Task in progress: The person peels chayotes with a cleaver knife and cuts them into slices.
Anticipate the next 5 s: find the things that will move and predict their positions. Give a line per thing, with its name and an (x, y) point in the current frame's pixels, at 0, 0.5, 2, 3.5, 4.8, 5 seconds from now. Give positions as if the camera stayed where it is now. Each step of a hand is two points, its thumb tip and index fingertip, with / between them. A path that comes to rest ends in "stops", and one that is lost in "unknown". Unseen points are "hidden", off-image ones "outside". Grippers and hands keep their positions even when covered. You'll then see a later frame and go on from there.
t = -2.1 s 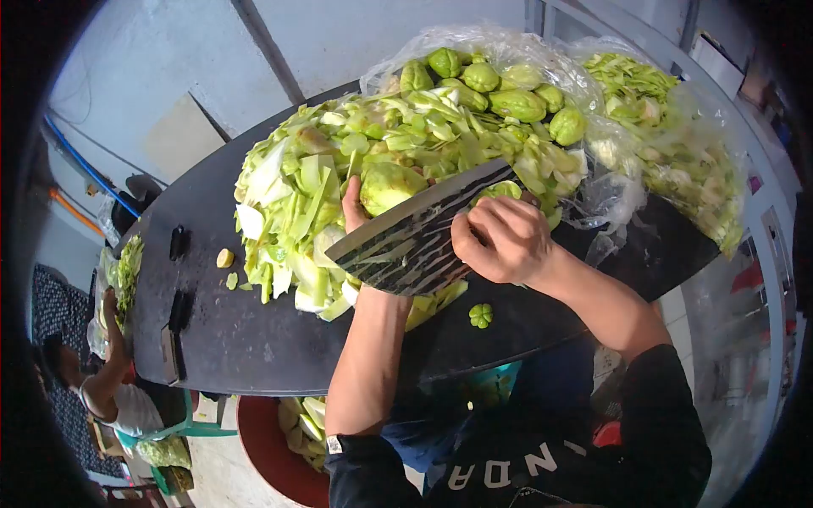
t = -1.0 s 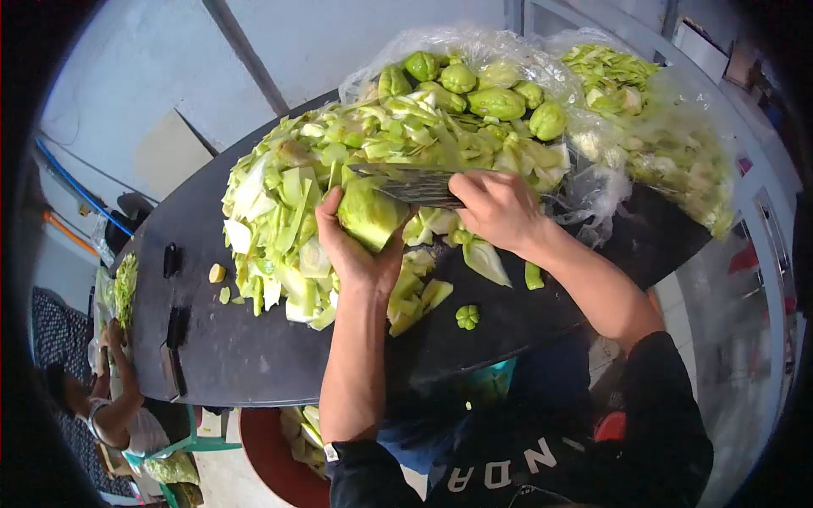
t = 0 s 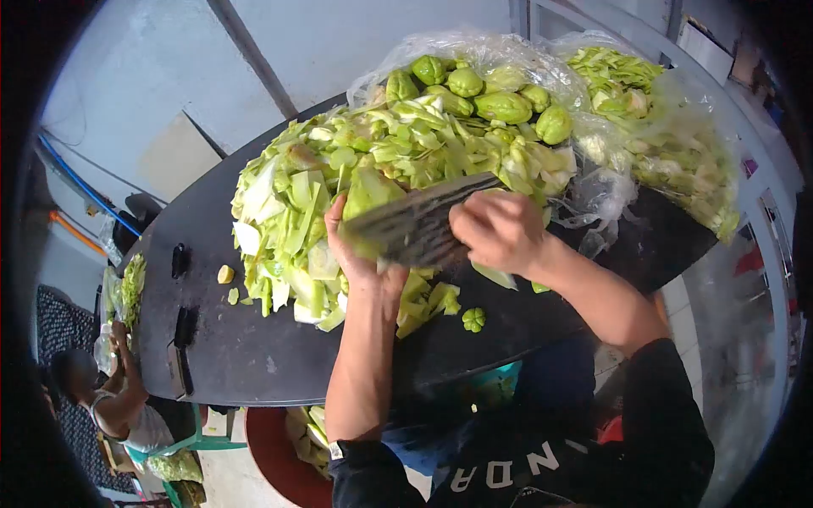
cleaver knife: (417, 225) (422, 209) (417, 206) (426, 187) (428, 184) (427, 212)
chayote: (371, 201) (365, 214) (368, 216) (373, 209) (390, 216) (388, 210)
left hand: (336, 199)/(370, 175) (329, 207)/(362, 182) (329, 199)/(365, 172) (330, 198)/(364, 175) (352, 189)/(378, 171) (347, 199)/(367, 166)
right hand: (464, 223)/(467, 223) (462, 210)/(464, 208) (469, 210)/(469, 208) (470, 202)/(476, 196) (472, 203)/(475, 190) (472, 215)/(477, 205)

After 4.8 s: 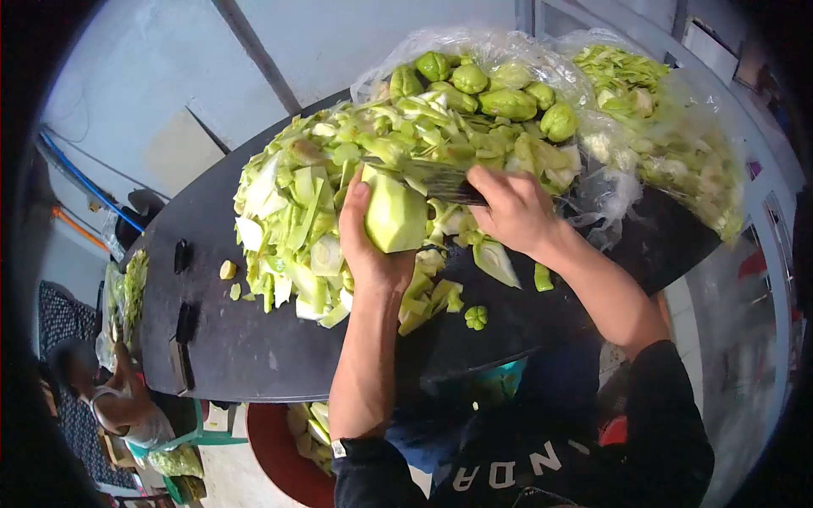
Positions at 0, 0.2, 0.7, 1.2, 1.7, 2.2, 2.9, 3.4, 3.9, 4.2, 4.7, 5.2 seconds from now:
cleaver knife: (432, 180) (430, 209) (417, 218) (424, 205) (419, 215) (425, 213) (437, 196) (436, 206) (432, 206) (434, 198) (427, 228) (412, 239)
chayote: (394, 212) (391, 206) (365, 201) (372, 209) (379, 210) (366, 203) (368, 210) (378, 212) (389, 213) (390, 218) (366, 207) (373, 205)
left hand: (356, 185)/(381, 167) (350, 195)/(371, 162) (319, 193)/(374, 174) (330, 188)/(367, 166) (336, 194)/(373, 172) (321, 191)/(365, 167) (319, 192)/(358, 168) (327, 198)/(361, 171) (339, 201)/(377, 167) (337, 197)/(376, 171) (322, 197)/(371, 174) (333, 196)/(389, 172)
right hand: (476, 200)/(480, 187) (476, 212)/(481, 202) (468, 219)/(471, 216) (469, 208)/(469, 205) (470, 216)/(472, 211) (471, 217)/(470, 207) (478, 200)/(476, 196) (477, 211)/(480, 206) (471, 215)/(476, 206) (478, 205)/(480, 192) (469, 225)/(468, 221) (458, 233)/(452, 229)

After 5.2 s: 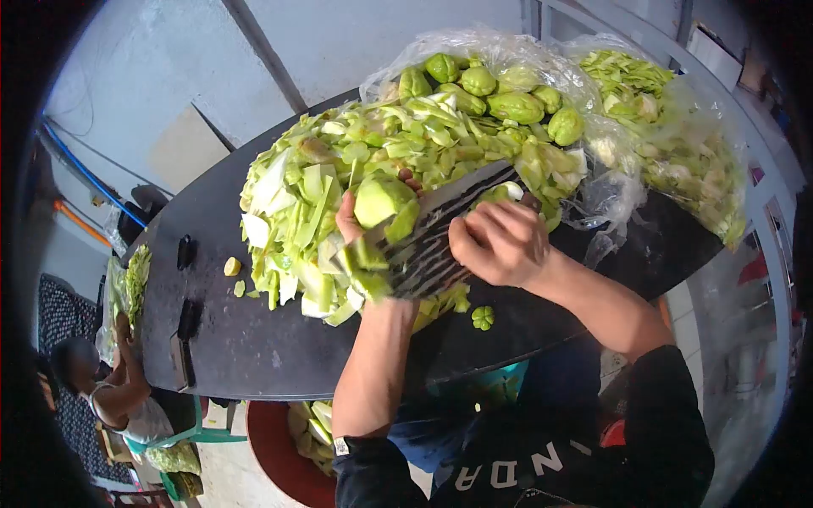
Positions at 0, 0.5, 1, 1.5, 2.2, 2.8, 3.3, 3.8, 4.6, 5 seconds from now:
cleaver knife: (423, 237) (434, 211) (442, 191) (450, 176) (444, 202) (441, 213) (439, 219) (453, 183) (433, 231) (435, 232)
chayote: (384, 203) (377, 209) (385, 207) (390, 203) (381, 207) (389, 200) (384, 203) (379, 201) (398, 193) (400, 192)
left hand: (344, 193)/(400, 171) (341, 193)/(383, 166) (343, 192)/(373, 167) (351, 191)/(383, 166) (341, 194)/(374, 167) (362, 199)/(390, 172) (350, 193)/(386, 171) (341, 189)/(365, 168) (364, 189)/(398, 171) (364, 192)/(397, 172)
right hand: (468, 232)/(463, 228) (474, 215)/(478, 215) (485, 201)/(488, 195) (489, 204)/(492, 185) (483, 211)/(485, 205) (482, 211)/(483, 210) (477, 217)/(479, 217) (496, 189)/(495, 187) (477, 225)/(481, 221) (477, 230)/(480, 221)

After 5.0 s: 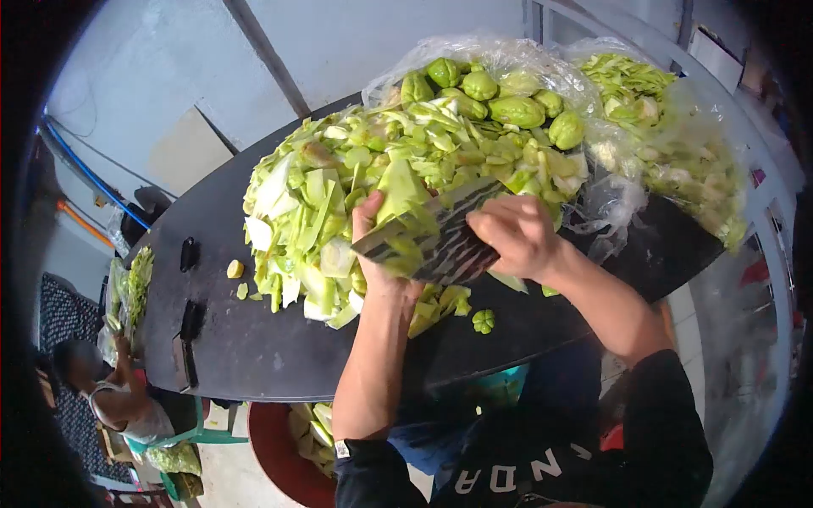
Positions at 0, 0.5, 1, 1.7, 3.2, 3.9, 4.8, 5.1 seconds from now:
cleaver knife: (436, 236) (446, 173) (425, 237) (446, 199) (453, 181) (442, 211) (427, 252) (426, 248)
chayote: (401, 197) (397, 209) (388, 200) (395, 215) (400, 207) (381, 204) (382, 214) (384, 212)
left hand: (366, 197)/(399, 177) (363, 195)/(393, 172) (353, 195)/(399, 184) (360, 190)/(387, 174) (368, 186)/(403, 175) (346, 195)/(387, 173) (346, 198)/(382, 182) (350, 199)/(386, 181)
right hand: (478, 234)/(480, 226) (485, 196)/(487, 180) (468, 235)/(466, 228) (487, 213)/(491, 204) (496, 202)/(498, 187) (486, 219)/(483, 213) (462, 243)/(462, 243) (464, 238)/(463, 238)

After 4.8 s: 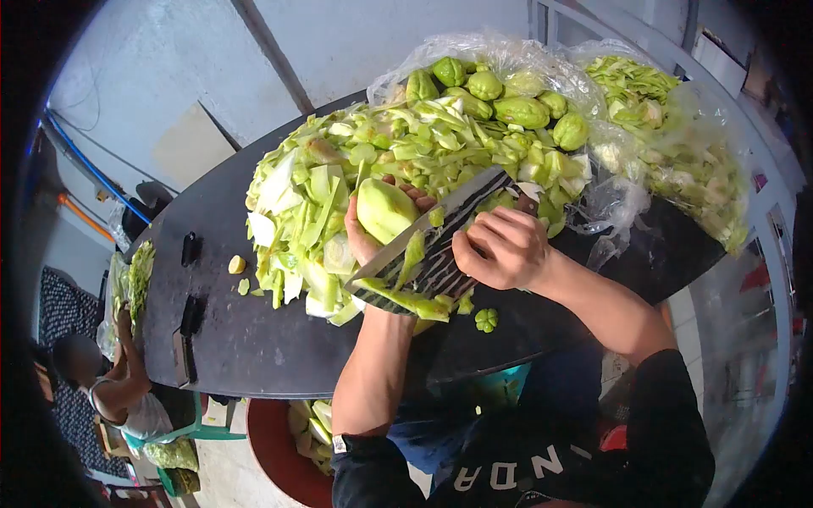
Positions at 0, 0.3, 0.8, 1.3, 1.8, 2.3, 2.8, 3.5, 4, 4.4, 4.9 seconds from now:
cleaver knife: (432, 249) (431, 245) (445, 208) (452, 192) (451, 202) (482, 158) (502, 155) (499, 150) (479, 167) (459, 189) (455, 190)
chayote: (387, 211) (389, 208) (387, 211) (401, 211) (416, 222) (417, 199) (429, 195) (424, 174) (420, 156) (417, 178) (421, 185)
left hand: (352, 194)/(388, 178) (355, 195)/(392, 178) (351, 190)/(382, 167) (366, 183)/(400, 158) (377, 181)/(417, 173) (443, 219)/(409, 149) (436, 221)/(435, 135) (398, 194)/(411, 117) (385, 133)/(410, 126) (383, 155)/(402, 145) (376, 159)/(388, 153)
right hand: (467, 241)/(467, 241) (469, 236)/(468, 236) (483, 212)/(484, 209) (491, 209)/(492, 200) (490, 211)/(490, 195) (515, 181)/(514, 164) (531, 169)/(530, 151) (535, 170)/(531, 150) (503, 194)/(516, 188) (484, 217)/(494, 214) (474, 215)/(486, 214)

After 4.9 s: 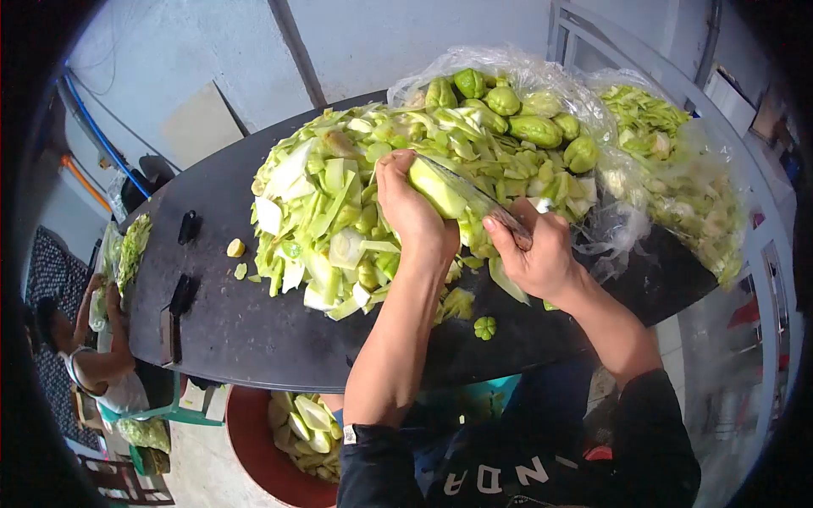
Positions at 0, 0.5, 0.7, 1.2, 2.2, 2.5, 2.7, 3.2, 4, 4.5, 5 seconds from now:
cleaver knife: (475, 197) (510, 176) (513, 176) (484, 162) (487, 223) (506, 203) (530, 185) (540, 169) (495, 199) stops
chayote: (440, 188) (469, 197) (478, 198) (508, 192) (466, 192) (457, 192) (447, 193) (442, 173) (427, 170) (431, 180) (454, 201)
peeled chayote half: hidden hidden hidden hidden (495, 179) (521, 154) (543, 140) (510, 172) hidden hidden hidden
left hand: (400, 158)/(412, 153) (458, 166)/(465, 159) (500, 194)/(488, 171) (507, 171)/(508, 169) (447, 163)/(482, 165) (442, 164)/(450, 165) (422, 170)/(429, 165) (424, 157)/(426, 156) (387, 151)/(423, 135) (394, 142)/(437, 137) (429, 149)/(465, 146)
right hand: (491, 222)/(502, 223) (505, 219)/(508, 215) (497, 236)/(505, 221) (487, 238)/(496, 216) (500, 206)/(497, 208) (524, 184)/(528, 200) (545, 155)/(547, 179) (546, 152)/(554, 169) (508, 194)/(518, 213) (516, 193)/(536, 224) (515, 196)/(534, 224)

